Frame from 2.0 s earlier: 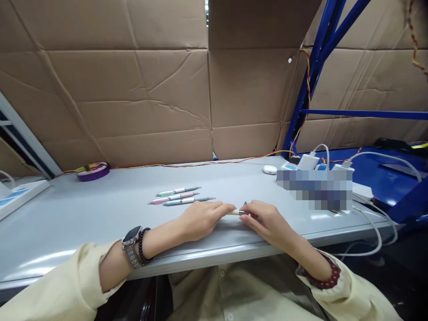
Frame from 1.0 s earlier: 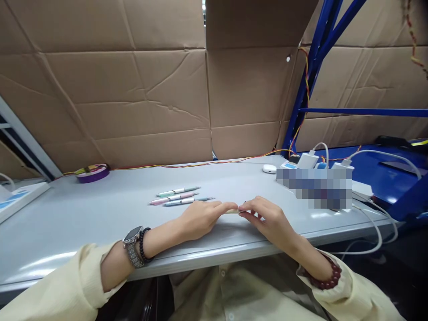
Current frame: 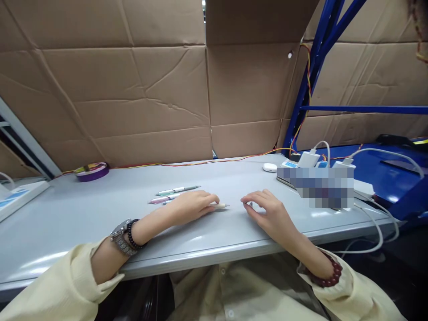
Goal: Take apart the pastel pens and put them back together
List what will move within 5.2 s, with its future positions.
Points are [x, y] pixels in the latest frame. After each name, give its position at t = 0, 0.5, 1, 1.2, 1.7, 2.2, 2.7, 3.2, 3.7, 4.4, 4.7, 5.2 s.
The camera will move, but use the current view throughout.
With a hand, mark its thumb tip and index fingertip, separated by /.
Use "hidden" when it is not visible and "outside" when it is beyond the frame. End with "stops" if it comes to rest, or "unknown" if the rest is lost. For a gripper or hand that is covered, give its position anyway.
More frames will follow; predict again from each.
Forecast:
cream pen: [206, 207] [200, 205] [200, 204] [200, 203] [200, 202] [200, 202] [210, 202] [210, 206] [211, 207] [217, 209] stops
silver pen tip cone: [244, 204] [243, 206] [244, 208] [244, 208] [244, 208] [244, 208] [244, 208] [242, 206] [241, 207] [240, 207] [239, 210] [238, 212]
left hand: [215, 207]/[218, 206] [208, 204]/[209, 200] [218, 210]/[223, 213] [218, 209]/[222, 212] [213, 200]/[211, 196] [212, 201]/[210, 199] [219, 203]/[218, 204] [219, 206]/[219, 206] [221, 207]/[222, 208] [225, 214]/[229, 211] [225, 216]/[229, 212] [226, 217]/[231, 214]
right hand: [248, 205]/[241, 203] [247, 208]/[241, 204] [253, 202]/[246, 202] [253, 201]/[247, 202] [254, 202]/[247, 194] [253, 202]/[247, 195] [248, 204]/[243, 201] [245, 208]/[241, 207] [244, 209]/[239, 207] [244, 209]/[239, 207] [243, 213]/[238, 211] [240, 214]/[237, 214]

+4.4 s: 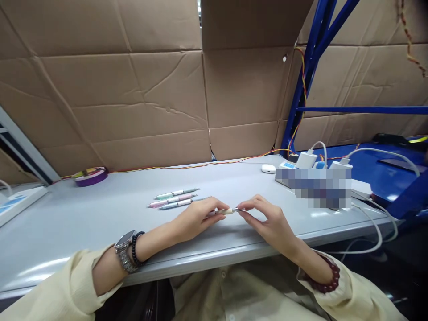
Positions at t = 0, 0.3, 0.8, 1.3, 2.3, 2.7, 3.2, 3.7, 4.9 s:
cream pen: [215, 212] [215, 214] [215, 215] [215, 214] [215, 213] [215, 214] [217, 215] [218, 206] [243, 189]
pastel blue pen: [181, 203] [181, 203] [181, 203] [181, 203] [181, 203] [181, 203] [181, 203] [181, 203] [189, 199]
silver pen tip cone: [238, 210] [237, 212] [237, 214] [235, 214] [237, 213] [236, 215] hidden hidden [265, 187]
left hand: [224, 216]/[228, 213] [224, 219]/[228, 215] [225, 220]/[229, 217] [223, 215]/[230, 214] [224, 216]/[228, 214] [225, 219]/[228, 217] [226, 220]/[228, 218] [202, 185]/[210, 191] [202, 200]/[200, 199]
right hand: [242, 212]/[237, 210] [242, 216]/[236, 214] [239, 216]/[236, 217] [240, 215]/[236, 215] [234, 219]/[232, 209] [235, 220]/[233, 214] [237, 218]/[239, 225] [244, 209]/[239, 206] [259, 190]/[256, 186]

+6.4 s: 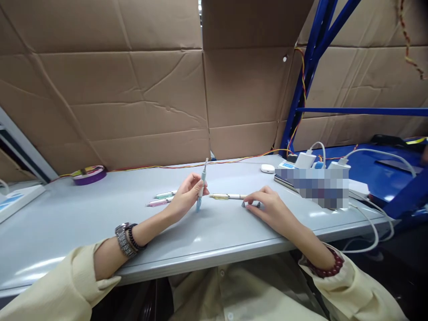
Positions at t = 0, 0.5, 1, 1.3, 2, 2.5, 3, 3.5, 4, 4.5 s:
pastel blue pen: [202, 185] [202, 185] [205, 186] [219, 200] [220, 208] stops
silver pen tip cone: [249, 205] [248, 205] [249, 196] [257, 195] [241, 207] [240, 211] [239, 208] [240, 212] [241, 206] hidden
left hand: [206, 180]/[202, 184] [205, 180]/[203, 182] [209, 185]/[214, 189] [218, 200]/[222, 209] [220, 208]/[223, 216] [222, 213]/[225, 217] [221, 210]/[224, 217] [222, 211]/[223, 219] [221, 208]/[222, 217] [222, 212]/[223, 212]
right hand: [249, 205]/[244, 204] [248, 205]/[244, 205] [251, 199]/[247, 198] [259, 194]/[257, 196] [244, 209]/[240, 208] [241, 207]/[244, 218] [242, 209]/[239, 212] [240, 211]/[240, 214] [238, 213]/[239, 211] [239, 214]/[246, 224]

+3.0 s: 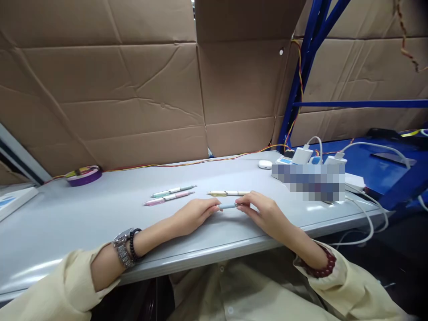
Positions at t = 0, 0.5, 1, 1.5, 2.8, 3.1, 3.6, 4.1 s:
pastel blue pen: [217, 207] [218, 209] [218, 206] [220, 208] [207, 184] [209, 184] [210, 185] [225, 196]
silver pen tip cone: [237, 205] [238, 208] [239, 202] hidden [200, 164] [203, 165] [210, 166] [243, 201]
left hand: [219, 207]/[222, 214] [220, 208]/[221, 216] [219, 206]/[221, 214] [220, 209]/[221, 209] [214, 185]/[213, 185] [215, 187]/[213, 187] [217, 187]/[216, 188] [228, 198]/[229, 193]
right hand: [240, 205]/[237, 209] [239, 208]/[238, 210] [236, 209]/[237, 208] [238, 211]/[245, 220] [239, 207]/[235, 205] [239, 208]/[234, 205] [250, 200]/[242, 197] [271, 203]/[257, 197]

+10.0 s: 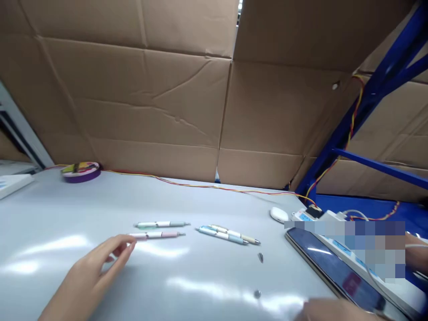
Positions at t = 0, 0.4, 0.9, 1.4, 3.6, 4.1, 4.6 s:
pastel pink pen: [155, 235] [158, 234] [175, 261] [198, 281] [189, 261] stops
left hand: [135, 244]/[133, 240] [147, 253]/[156, 234] [161, 274]/[172, 269] [190, 291]/[191, 292] unknown
right hand: [282, 278]/[275, 275] [263, 290]/[249, 285] [238, 278]/[241, 291] [251, 288]/[245, 291] unknown

